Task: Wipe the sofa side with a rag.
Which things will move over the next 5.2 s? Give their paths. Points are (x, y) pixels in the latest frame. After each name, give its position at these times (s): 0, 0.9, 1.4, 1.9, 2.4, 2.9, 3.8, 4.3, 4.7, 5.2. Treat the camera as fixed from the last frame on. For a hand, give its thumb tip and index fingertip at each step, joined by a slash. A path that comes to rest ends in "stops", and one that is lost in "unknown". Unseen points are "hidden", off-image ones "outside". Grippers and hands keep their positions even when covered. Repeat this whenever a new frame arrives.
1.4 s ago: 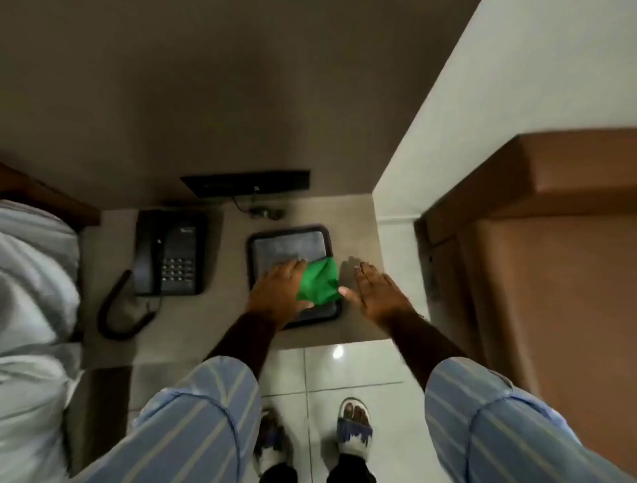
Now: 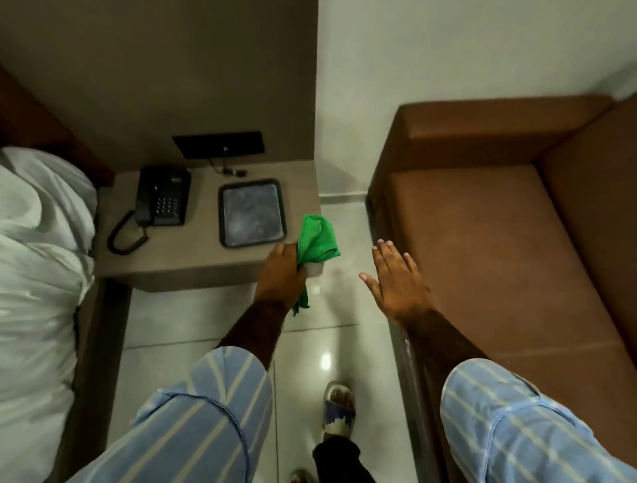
green rag: (316, 244) (385, 363) (404, 375) (409, 390) (411, 402) (413, 412) (402, 379) (410, 417) (407, 388) (375, 375)
left hand: (301, 266)/(296, 255) (393, 371)/(388, 370) (414, 383)/(412, 385) (417, 404)/(417, 403) (419, 417)/(420, 412) (422, 425)/(420, 422) (408, 384)/(405, 386) (417, 418)/(416, 428) (417, 400)/(415, 401) (380, 390)/(378, 394)
right hand: (363, 273)/(377, 246) (441, 350)/(451, 322) (443, 350)/(452, 323) (442, 349)/(452, 323) (442, 349)/(452, 324) (443, 349)/(452, 324) (442, 349)/(452, 323) (442, 350)/(452, 323) (442, 349)/(452, 323) (429, 344)/(451, 324)

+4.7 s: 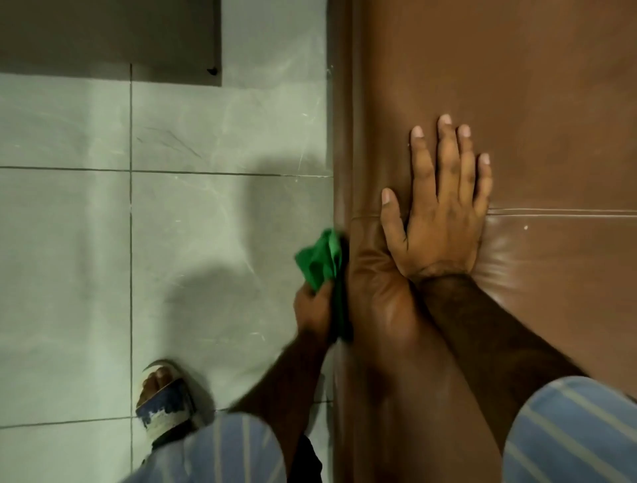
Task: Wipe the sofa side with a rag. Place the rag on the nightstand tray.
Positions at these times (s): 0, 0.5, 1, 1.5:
green rag: (324, 266) (252, 233) outside outside
left hand: (334, 284)/(334, 286) (256, 259)/(252, 266) outside outside
right hand: (392, 184)/(431, 124) (363, 165)/(427, 125) outside outside

